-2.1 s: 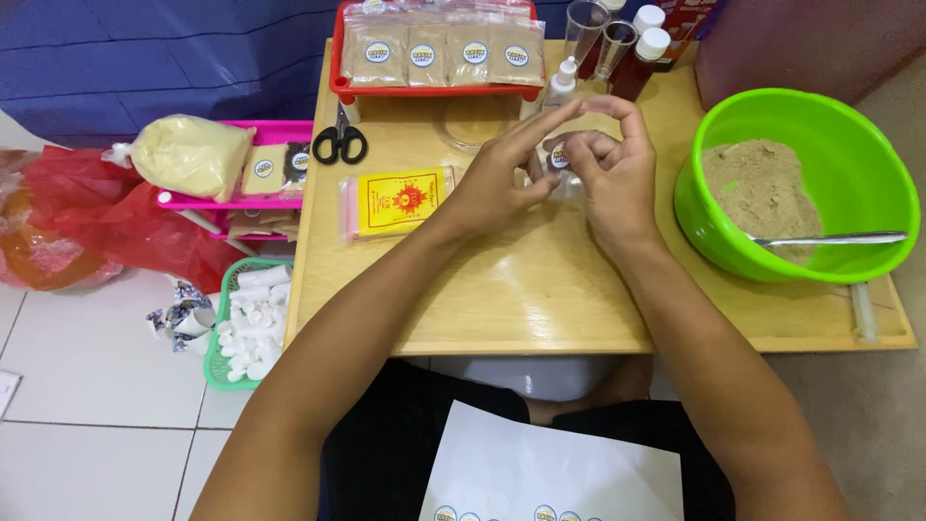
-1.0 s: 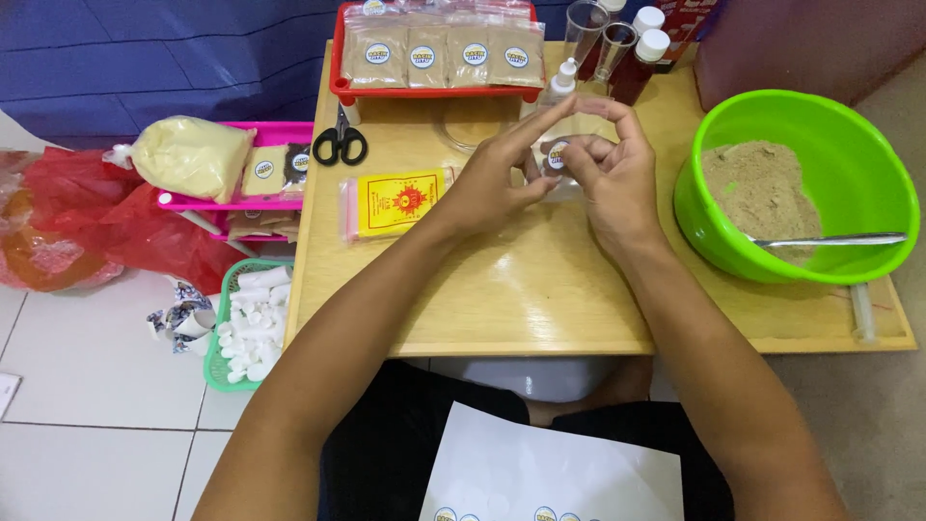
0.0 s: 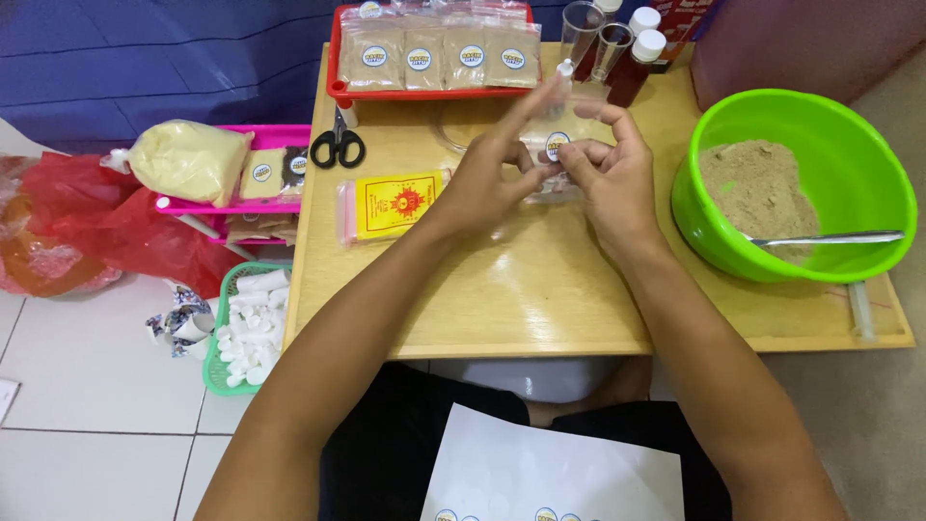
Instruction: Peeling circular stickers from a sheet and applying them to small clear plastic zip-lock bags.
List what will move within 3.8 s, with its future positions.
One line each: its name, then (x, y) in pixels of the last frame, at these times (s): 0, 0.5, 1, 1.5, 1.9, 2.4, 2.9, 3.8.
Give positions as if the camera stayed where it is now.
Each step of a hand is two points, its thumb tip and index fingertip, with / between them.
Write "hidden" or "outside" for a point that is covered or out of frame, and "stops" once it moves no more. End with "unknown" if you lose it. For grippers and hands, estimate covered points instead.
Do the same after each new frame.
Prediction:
small clear zip-lock bag: (561, 137) (555, 132) (535, 136) (532, 148) (551, 137) (546, 139) (547, 134) (540, 144)
round logo sticker: (558, 146) (546, 136) (529, 144) (529, 155) (545, 145) (540, 144) (544, 142) (540, 156)
left hand: (547, 177)/(556, 70) (538, 137)/(530, 139) (516, 116)/(522, 120) (523, 119)/(528, 114) (553, 162)/(543, 124) (548, 168)/(555, 93) (548, 163)/(558, 105) (546, 171)/(553, 101)
right hand: (559, 146)/(577, 114) (590, 123)/(580, 113) (553, 144)/(570, 128) (535, 155)/(536, 127) (573, 134)/(574, 129) (548, 148)/(551, 113) (564, 142)/(563, 126) (548, 144)/(545, 143)

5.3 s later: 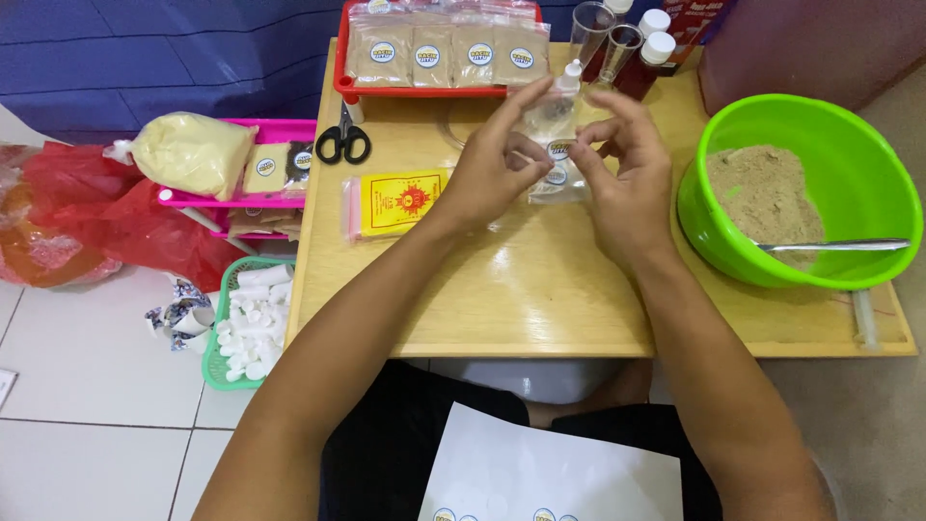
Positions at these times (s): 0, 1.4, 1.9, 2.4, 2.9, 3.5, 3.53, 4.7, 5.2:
round logo sticker: (558, 151) (553, 158) (554, 160) (554, 158) (554, 156) (551, 168) (551, 168) (555, 160) (556, 159)
left hand: (553, 170)/(549, 75) (555, 191)/(588, 116) (557, 191)/(591, 115) (557, 190)/(590, 114) (556, 191)/(587, 106) (546, 184)/(574, 100) (549, 184)/(576, 99) (558, 191)/(588, 107) (562, 192)/(589, 109)
right hand: (568, 144)/(589, 95) (561, 155)/(601, 87) (562, 159)/(604, 96) (565, 158)/(605, 98) (565, 155)/(605, 100) (561, 164)/(593, 109) (561, 164)/(595, 109) (559, 158)/(604, 100) (561, 158)/(605, 107)

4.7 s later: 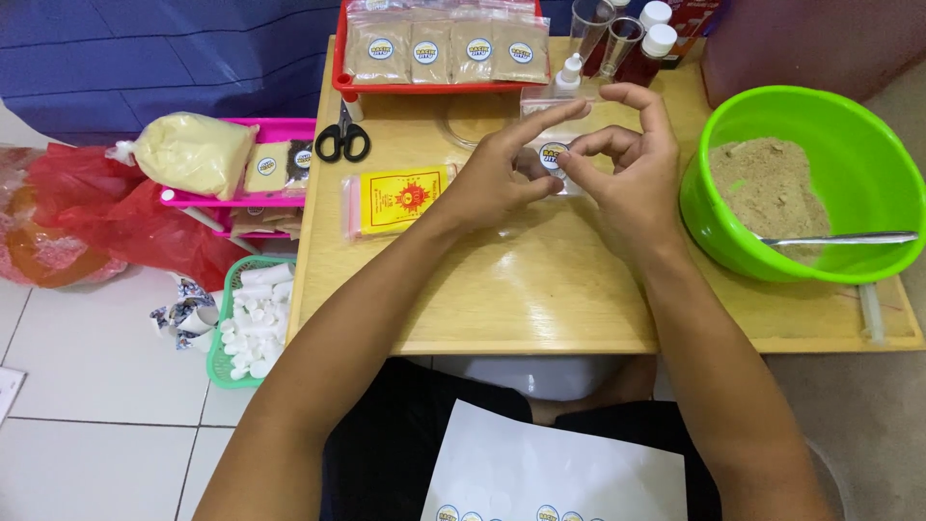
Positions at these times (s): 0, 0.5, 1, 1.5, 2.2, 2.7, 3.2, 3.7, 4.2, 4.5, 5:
small clear zip-lock bag: (554, 146) (555, 147) (558, 146) (560, 153) (556, 140) (548, 140) (548, 139) (539, 131) (550, 142) (557, 147) (553, 139)
left hand: (556, 187)/(585, 101) (560, 188)/(586, 104) (562, 188)/(590, 106) (562, 196)/(599, 116) (559, 191)/(577, 93) (557, 182)/(576, 90) (550, 182)/(577, 91) (549, 182)/(563, 86) (549, 187)/(577, 90) (553, 182)/(581, 111) (556, 180)/(575, 92)
right hand: (557, 154)/(601, 94) (558, 154)/(603, 101) (552, 157)/(597, 110) (555, 157)/(601, 107) (583, 125)/(613, 111) (576, 137)/(576, 125) (562, 147)/(561, 147) (555, 152)/(556, 158) (568, 147)/(570, 149) stops

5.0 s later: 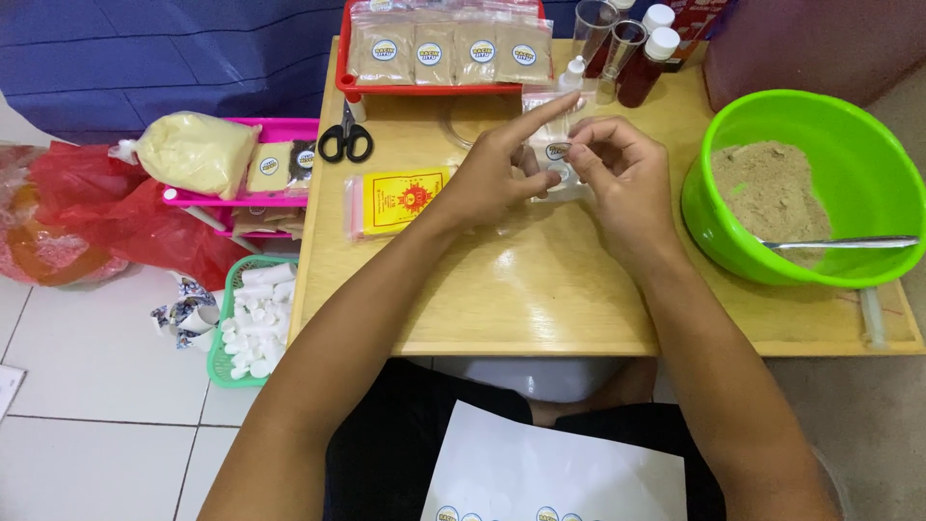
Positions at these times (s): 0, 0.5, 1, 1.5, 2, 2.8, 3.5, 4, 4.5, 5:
small clear zip-lock bag: (556, 140) (543, 121) (545, 132) (558, 144) (560, 143) (555, 141) (553, 134) (563, 143) stops
left hand: (559, 182)/(578, 94) (564, 178)/(549, 69) (558, 170)/(569, 90) (560, 186)/(586, 99) (561, 184)/(585, 94) (553, 185)/(590, 103) (554, 181)/(575, 82) (559, 178)/(582, 94) (561, 182)/(580, 91) (557, 185)/(586, 100)
right hand: (571, 149)/(574, 150) (569, 156)/(572, 158) (585, 143)/(593, 135) (566, 156)/(602, 112) (572, 152)/(611, 110) (566, 161)/(604, 111) (573, 150)/(613, 110) stops

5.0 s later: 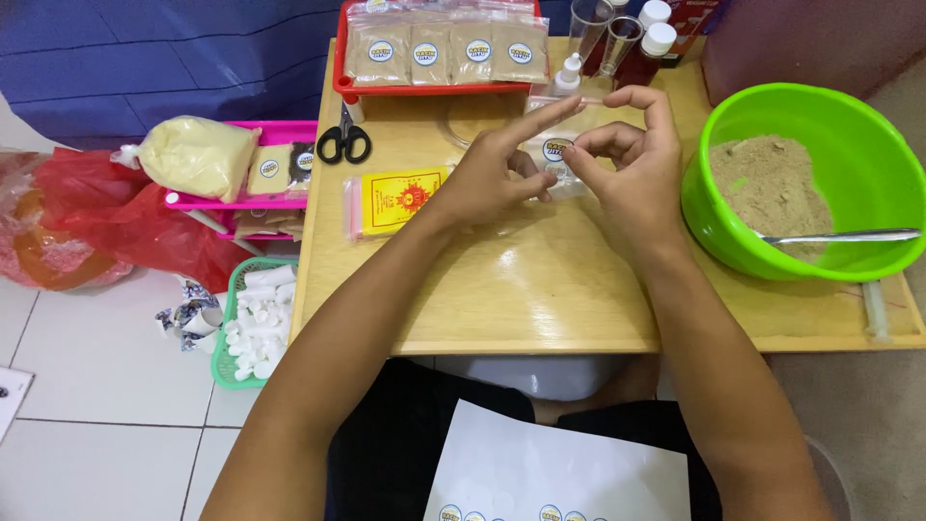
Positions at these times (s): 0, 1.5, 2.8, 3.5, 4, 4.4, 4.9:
small clear zip-lock bag: (558, 142) (558, 144) (558, 128) (550, 135) (541, 178) (545, 213) (540, 218)
round logo sticker: (556, 149) (560, 153) (556, 132) (551, 141) (546, 175) (549, 218) (546, 220)
left hand: (553, 183)/(580, 97) (550, 188)/(584, 99) (543, 181)/(564, 77) (554, 173)/(568, 104) (565, 144)/(546, 67) (543, 222)/(545, 191) (545, 247)/(533, 208)
right hand: (563, 150)/(607, 107) (556, 150)/(609, 116) (592, 123)/(616, 113) (562, 142)/(573, 113) (555, 172)/(561, 172) (564, 212)/(567, 206) (555, 222)/(556, 213)

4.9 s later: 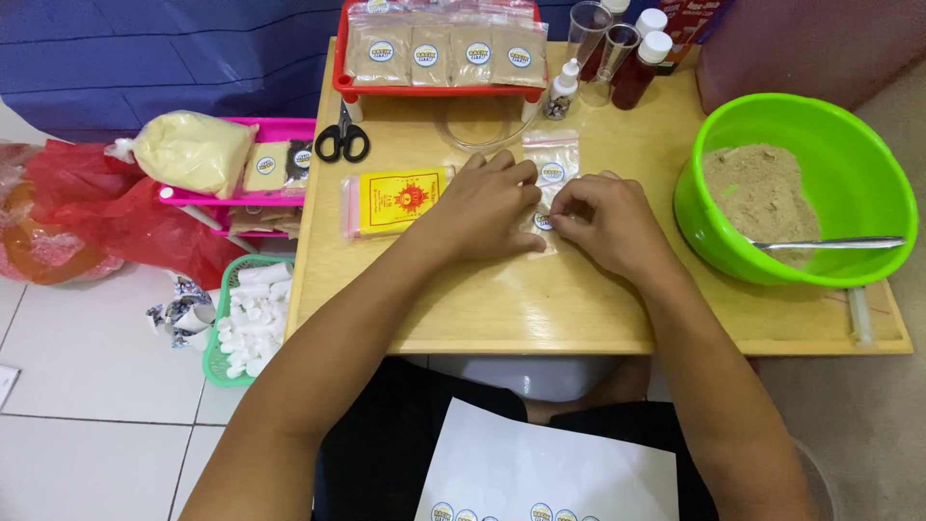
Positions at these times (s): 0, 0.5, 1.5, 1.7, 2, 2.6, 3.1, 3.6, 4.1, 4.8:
round logo sticker: (544, 220) (573, 210) (548, 211) stops
left hand: (543, 246)/(532, 208) (543, 246)/(543, 199) (549, 250)/(541, 203) (548, 251)/(540, 203) (547, 249)/(546, 194) (547, 250)/(546, 194) (545, 251)/(545, 194) (545, 253)/(546, 195) (545, 251)/(543, 198) (542, 250)/(546, 189)
right hand: (553, 222)/(554, 213) (572, 208)/(568, 185) (559, 209)/(560, 200) (555, 216)/(549, 195) (556, 217)/(552, 194) (551, 216)/(554, 196) (546, 217)/(554, 198) (537, 215)/(560, 198) (549, 197)/(564, 193) (543, 219)/(575, 215)

